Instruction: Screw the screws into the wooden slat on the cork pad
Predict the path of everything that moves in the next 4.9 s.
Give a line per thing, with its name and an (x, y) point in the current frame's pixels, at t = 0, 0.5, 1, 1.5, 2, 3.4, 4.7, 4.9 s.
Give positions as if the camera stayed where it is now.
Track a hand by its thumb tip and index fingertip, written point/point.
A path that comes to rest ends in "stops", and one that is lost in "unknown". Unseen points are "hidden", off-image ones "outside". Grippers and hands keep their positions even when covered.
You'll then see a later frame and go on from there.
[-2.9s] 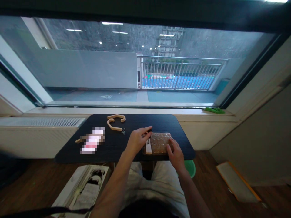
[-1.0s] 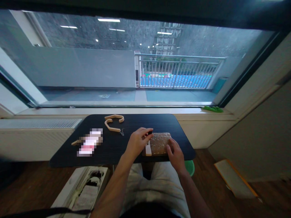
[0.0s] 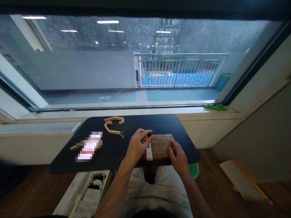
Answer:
left hand: (151, 136)/(153, 132) (149, 136)/(148, 128) (150, 137)/(150, 133) (150, 137)/(152, 132) stops

